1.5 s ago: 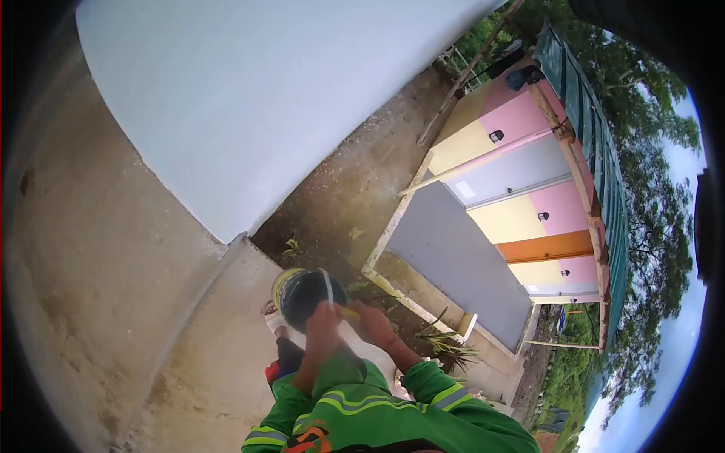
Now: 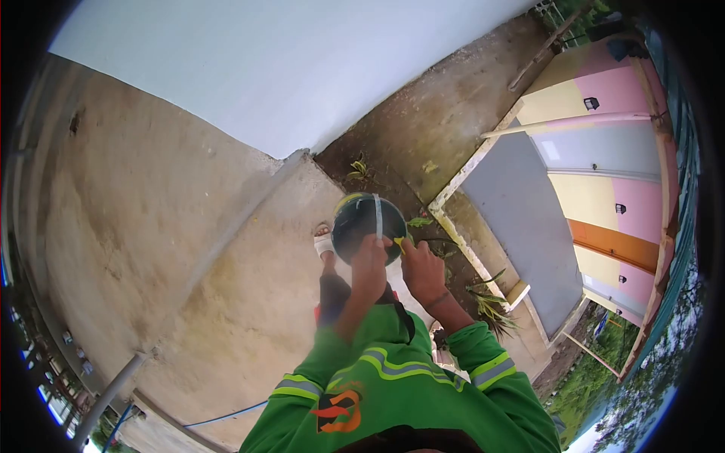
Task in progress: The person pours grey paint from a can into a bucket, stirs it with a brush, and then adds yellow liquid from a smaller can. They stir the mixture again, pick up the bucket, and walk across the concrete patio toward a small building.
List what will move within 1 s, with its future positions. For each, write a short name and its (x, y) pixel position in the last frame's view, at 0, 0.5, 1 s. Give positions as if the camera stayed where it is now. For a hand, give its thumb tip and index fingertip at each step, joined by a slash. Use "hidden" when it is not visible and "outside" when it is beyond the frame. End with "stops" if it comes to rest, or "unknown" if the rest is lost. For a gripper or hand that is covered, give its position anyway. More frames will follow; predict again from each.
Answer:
black paint bucket with white handle: (367, 228) (403, 243) (423, 258)
yellow-handled paintbrush: (400, 243) (429, 268) hidden
left hand: (380, 242)/(388, 243) (414, 259)/(419, 259) (428, 259)/(431, 262)
right hand: (402, 259)/(409, 248) (432, 273)/(439, 272) (427, 283)/(429, 281)

